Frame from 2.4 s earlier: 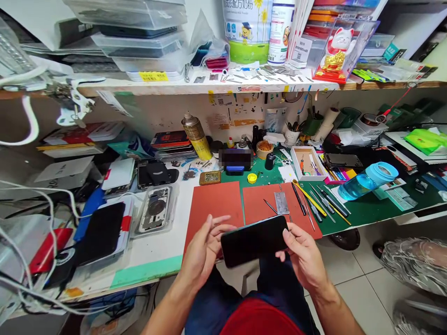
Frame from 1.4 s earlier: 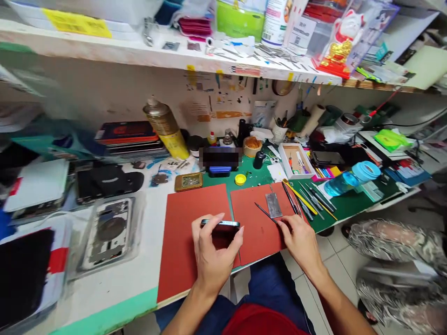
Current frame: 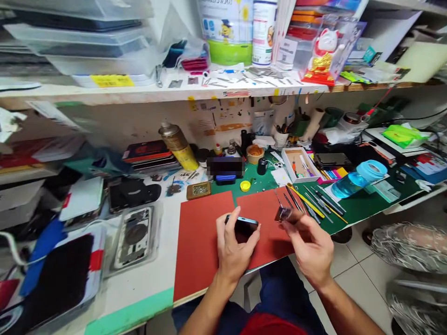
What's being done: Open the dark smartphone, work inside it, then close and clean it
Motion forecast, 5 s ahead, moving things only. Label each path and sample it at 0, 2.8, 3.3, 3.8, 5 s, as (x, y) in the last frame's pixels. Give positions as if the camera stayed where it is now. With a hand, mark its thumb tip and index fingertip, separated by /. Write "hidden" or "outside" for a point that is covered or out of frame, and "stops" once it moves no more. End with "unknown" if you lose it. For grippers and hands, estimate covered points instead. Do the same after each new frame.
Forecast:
dark smartphone: (242, 226) hidden hidden (254, 229) (253, 231)
thin metal pry card: (287, 215) hidden hidden (267, 255) (272, 266)

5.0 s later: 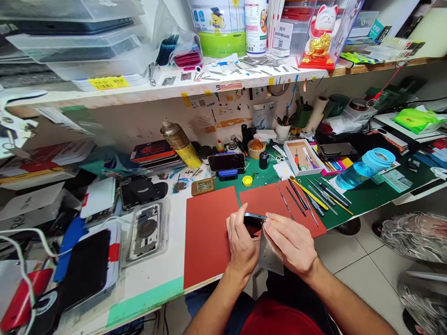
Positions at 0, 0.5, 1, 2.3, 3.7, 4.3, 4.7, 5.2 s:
dark smartphone: (254, 223) (235, 222) (230, 221) (217, 228) stops
thin metal pry card: (271, 256) (294, 228) (254, 229) (240, 217) (231, 224) (248, 242) (246, 257) (246, 253)
left hand: (259, 222)/(244, 205) (243, 211)/(230, 205) (223, 205)/(222, 209) (206, 209)/(213, 210) (207, 211)/(214, 213) (197, 214)/(199, 214) (190, 219)/(189, 219) (190, 220)/(189, 220)
right hand: (269, 233)/(261, 228) (271, 227)/(271, 225) (245, 223)/(240, 217) (227, 218)/(222, 217) (227, 222)/(216, 219) (249, 235)/(240, 227) (245, 247)/(238, 237) (245, 243)/(241, 238)

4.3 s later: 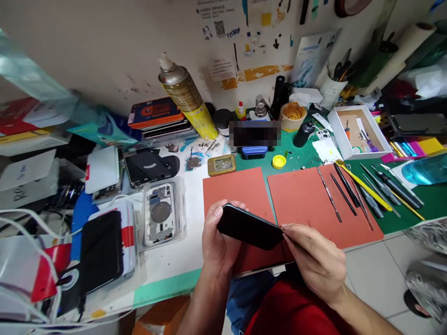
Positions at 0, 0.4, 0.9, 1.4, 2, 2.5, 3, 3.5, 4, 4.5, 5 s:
dark smartphone: (249, 227) (248, 227) (249, 225) (249, 224) (251, 223) (254, 224) (257, 225) (252, 223) (252, 223) (255, 222) (260, 227)
thin metal pry card: (295, 253) (296, 276) (293, 268) (292, 266) (290, 264) (290, 262) (299, 253) (291, 259) (288, 255) (285, 253) (303, 237)
left hand: (222, 207)/(223, 205) (214, 214)/(212, 213) (215, 219)/(213, 216) (216, 219)/(213, 216) (220, 217)/(218, 214) (225, 214)/(223, 212) (227, 212)/(229, 210) (227, 211)/(228, 209) (229, 212)/(229, 209) (233, 210)/(234, 209) (222, 201)/(250, 203)
right hand: (292, 239)/(284, 233) (289, 256)/(282, 246) (289, 252)/(283, 244) (290, 249)/(283, 243) (286, 249)/(282, 239) (285, 246)/(283, 239) (288, 235)/(287, 233) (282, 240)/(280, 234) (282, 239)/(276, 232) (278, 237)/(276, 230) (284, 225)/(283, 225)

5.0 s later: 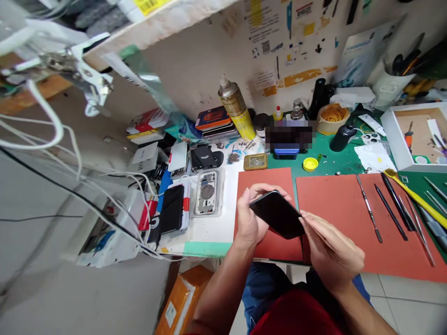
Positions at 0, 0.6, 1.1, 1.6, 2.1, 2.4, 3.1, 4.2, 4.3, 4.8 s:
dark smartphone: (277, 214) (272, 208) (272, 203) (274, 203) (275, 205) (277, 206) (279, 208) stops
thin metal pry card: (321, 237) (295, 245) (292, 227) (292, 230) (288, 239) (284, 238) (273, 248) (276, 244) (277, 245) (274, 250)
left hand: (249, 187)/(272, 193) (239, 182)/(269, 184) (242, 179)/(271, 180) (244, 179)/(271, 180) (247, 182)/(271, 183) (249, 185)/(271, 184) (250, 188)/(272, 187) (248, 187)/(272, 191) (247, 188)/(271, 192) (246, 190)/(270, 198)
right hand: (304, 223)/(301, 220) (278, 235)/(272, 230) (274, 222)/(269, 220) (276, 224)/(270, 219) (276, 227)/(266, 223) (274, 229)/(266, 222) (269, 237)/(262, 224) (271, 228)/(262, 225) (271, 229)/(263, 227) (270, 234)/(264, 232)

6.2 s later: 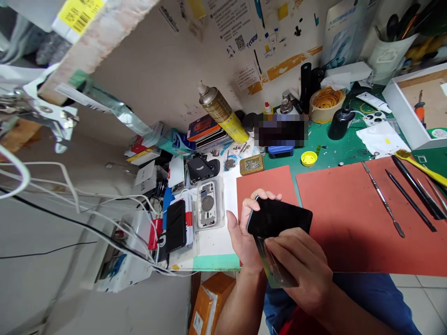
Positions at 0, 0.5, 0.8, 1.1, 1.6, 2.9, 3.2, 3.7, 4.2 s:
dark smartphone: (279, 220) (275, 224) (275, 259) (266, 238) (261, 231) stops
thin metal pry card: (274, 265) (277, 259) (296, 322) (313, 278) (308, 249) (303, 245) (305, 232) (304, 242) (302, 242)
left hand: (229, 210)/(258, 215) (212, 221)/(247, 205) (258, 207)/(290, 223) (237, 210)/(281, 209) (227, 217)/(238, 196) (233, 217)/(240, 197) (234, 215)/(242, 196) stops
right hand: (266, 251)/(261, 246) (290, 233)/(293, 196) (300, 245)/(261, 229) (326, 239)/(302, 216) (294, 243)/(290, 241) (288, 235)/(283, 236) (291, 230)/(285, 237) (291, 233)/(281, 237) (290, 233)/(280, 233)

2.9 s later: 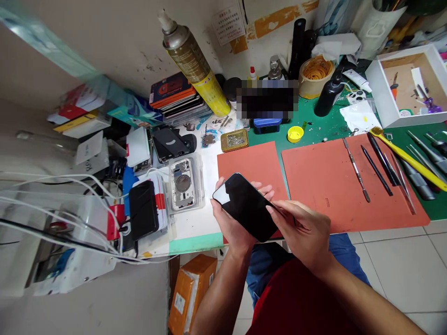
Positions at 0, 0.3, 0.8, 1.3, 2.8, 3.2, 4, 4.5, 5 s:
thin metal pry card: (288, 215) (291, 203) (289, 213) (288, 212) (286, 207) (284, 214) (285, 195) (278, 205) (279, 200)
left hand: (214, 194)/(221, 175) (215, 192)/(223, 173) (214, 194)/(223, 174) (216, 194)/(225, 176) (217, 194)/(247, 188) (218, 194)/(246, 185) (223, 196)/(237, 185) (219, 197)/(234, 189) (218, 198)/(231, 195)
right hand: (274, 207)/(268, 209) (277, 203)/(271, 210) (277, 206)/(267, 210) (276, 205)/(267, 206) (272, 197)/(263, 201) (273, 205)/(260, 202) (269, 193)/(261, 198) (266, 198)/(252, 196) (263, 192)/(254, 198)

